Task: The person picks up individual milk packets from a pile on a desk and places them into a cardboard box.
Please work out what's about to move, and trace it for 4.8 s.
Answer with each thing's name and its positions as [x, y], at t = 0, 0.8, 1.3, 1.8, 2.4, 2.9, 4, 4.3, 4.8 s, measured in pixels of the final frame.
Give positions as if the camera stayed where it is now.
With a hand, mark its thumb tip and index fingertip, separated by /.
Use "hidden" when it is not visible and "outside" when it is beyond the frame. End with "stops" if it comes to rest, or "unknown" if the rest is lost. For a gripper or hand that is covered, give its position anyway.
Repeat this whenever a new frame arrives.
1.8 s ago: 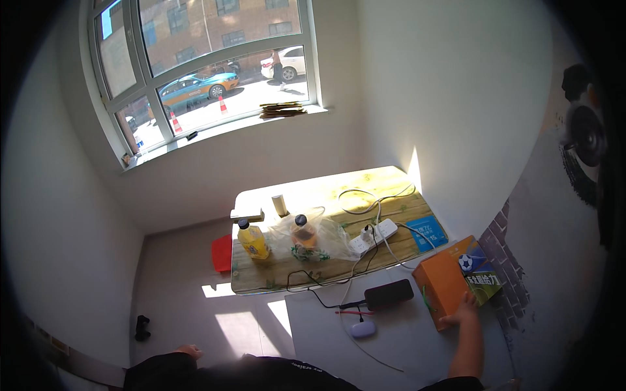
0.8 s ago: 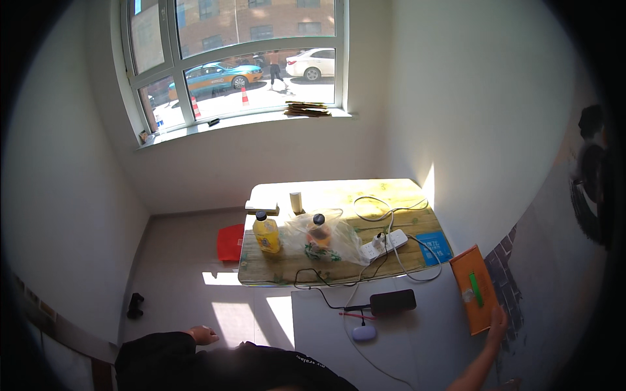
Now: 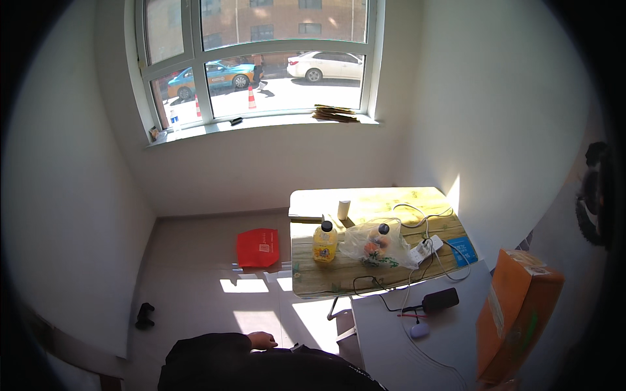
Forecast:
orange printed cardboard box: [516, 315] outside outside outside outside outside outside outside outside
left hand: [276, 345]/[273, 345] [292, 354]/[288, 350] outside outside [293, 377]/[290, 373] [292, 375]/[290, 371] [285, 364]/[281, 361] [280, 363]/[278, 360] outside
right hand: [504, 376]/[514, 366] outside outside outside outside outside outside outside outside

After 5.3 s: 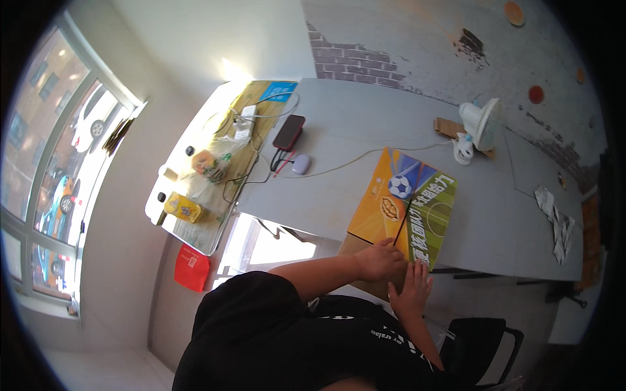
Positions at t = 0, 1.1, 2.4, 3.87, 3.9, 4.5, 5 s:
orange printed cardboard box: [401, 213] [388, 214] [399, 224] [417, 225] [418, 225] [438, 233] [456, 222]
left hand: [391, 274]/[399, 265] [347, 243]/[340, 227] [353, 261]/[354, 235] [417, 180]/[423, 160] [414, 178]/[420, 158] [444, 181]/[452, 170] [452, 176]/[457, 161]
right hand: [393, 286]/[413, 265] [397, 276]/[413, 256] [450, 264]/[459, 259] [439, 283]/[453, 271] [439, 283]/[453, 272] [456, 294]/[469, 288] [482, 272]/[492, 266]

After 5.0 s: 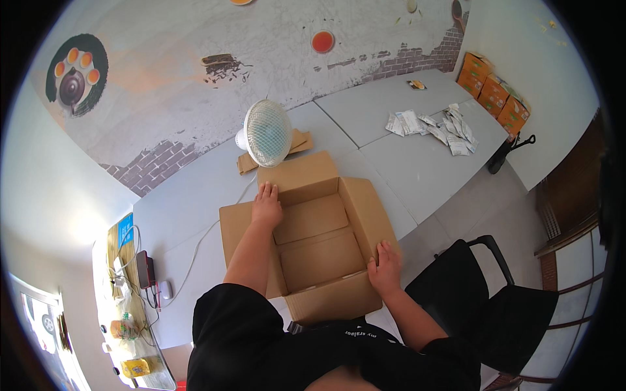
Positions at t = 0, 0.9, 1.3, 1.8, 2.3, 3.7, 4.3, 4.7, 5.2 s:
orange printed cardboard box: [313, 238] [307, 229] [310, 231] [307, 227] [299, 233] [300, 240] stops
black office chair: [474, 303] [474, 303] [474, 303] [478, 293] [472, 260] [382, 280] hidden hidden hidden
left hand: [278, 203]/[274, 185] [330, 285]/[327, 264] [336, 312]/[336, 293] [329, 317]/[323, 298] [327, 306]/[317, 290] [309, 241]/[295, 244] [268, 164]/[236, 182] [265, 154]/[232, 176] [274, 143]/[256, 165]
right hand: [373, 260]/[380, 245] [394, 262]/[400, 246] [419, 323]/[425, 308] [423, 317]/[426, 315] [427, 284]/[429, 287] [457, 228]/[458, 228] [446, 225]/[446, 225] [444, 223]/[444, 223] [441, 227]/[441, 227]

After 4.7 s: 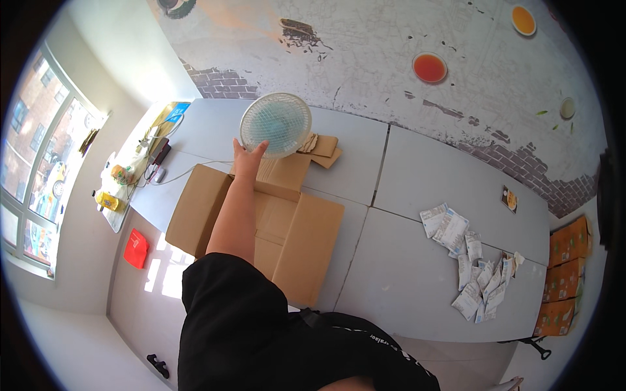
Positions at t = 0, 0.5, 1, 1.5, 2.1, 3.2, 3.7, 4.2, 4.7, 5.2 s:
pile of milk packets: [473, 264] [473, 264] [473, 264] [473, 264] [473, 264] [473, 264] [473, 264] [468, 277] [434, 281] [434, 281]
brown and white milk packet: [452, 229] [452, 229] [452, 229] [452, 229] [452, 229] [452, 229] [452, 229] [436, 225] [378, 265] [349, 286]
brown and white milk packet: [510, 199] [510, 199] [510, 199] [510, 199] [510, 199] [510, 199] [510, 199] [510, 199] [510, 199] [498, 193]
left hand: [266, 142]/[234, 139] [279, 138]/[257, 146] [275, 142]/[252, 143] [288, 261]/[271, 238] [304, 267]/[289, 242] [307, 331]/[307, 329] [404, 260]/[406, 253] [454, 240]/[450, 219] [405, 276]/[408, 258] [357, 320]/[350, 303]
right hand: [387, 337]/[389, 337] [380, 337]/[383, 337] [377, 339]/[380, 340] [375, 342]/[378, 343] [373, 351]/[376, 352] [439, 346]/[438, 350] [502, 283]/[510, 281] [485, 270]/[496, 261] [487, 248]/[492, 240] [489, 203]/[498, 197]

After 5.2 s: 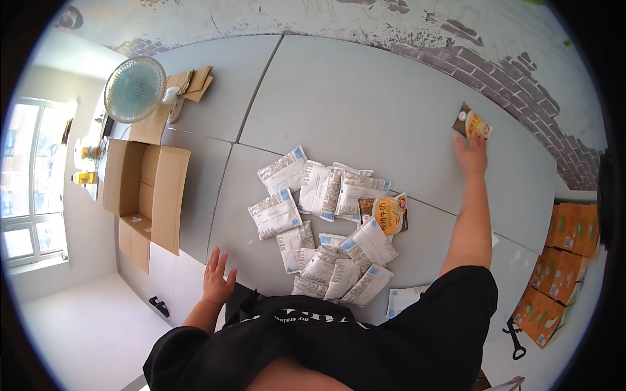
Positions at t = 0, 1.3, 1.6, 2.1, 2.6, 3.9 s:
black office chair: hidden [200, 341] [200, 341] [200, 341] [221, 273] [239, 304]
brown and white milk packet: [472, 124] [283, 183] stops
brown and white milk packet: [406, 301] [416, 292] [404, 276] [403, 283] stops
left hand: [234, 271]/[225, 252] [225, 264]/[229, 252] [217, 273]/[221, 268] [201, 289]/[201, 287] [217, 289]/[217, 286] [214, 266]/[214, 260]
right hand: [456, 137]/[475, 130] [407, 294]/[427, 297] [381, 273]/[405, 276] [365, 342]/[371, 344] [314, 340]/[324, 340] [331, 306]/[331, 310]

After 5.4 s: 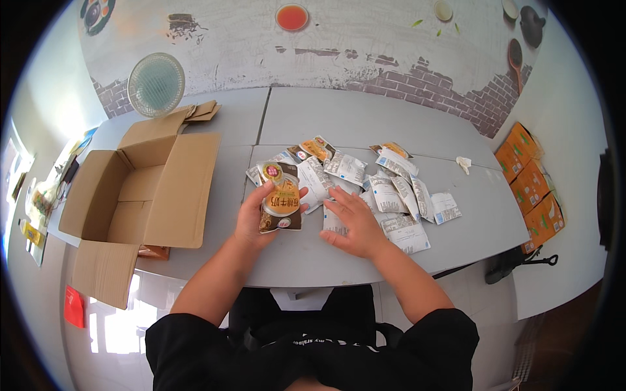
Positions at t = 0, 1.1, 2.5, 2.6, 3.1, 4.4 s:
brown and white milk packet: [281, 197] [297, 204] [299, 213] [301, 213] [295, 202] [288, 216]
left hand: [271, 181]/[290, 173] [284, 181]/[297, 188] [288, 189]/[289, 196] [290, 193]/[293, 198] [269, 181]/[281, 185] [280, 178]/[293, 188]
right hand: [324, 232]/[329, 200] [290, 202]/[295, 197] [307, 187]/[301, 192] [318, 180]/[303, 190] [282, 215]/[284, 209] [280, 231]/[279, 218]

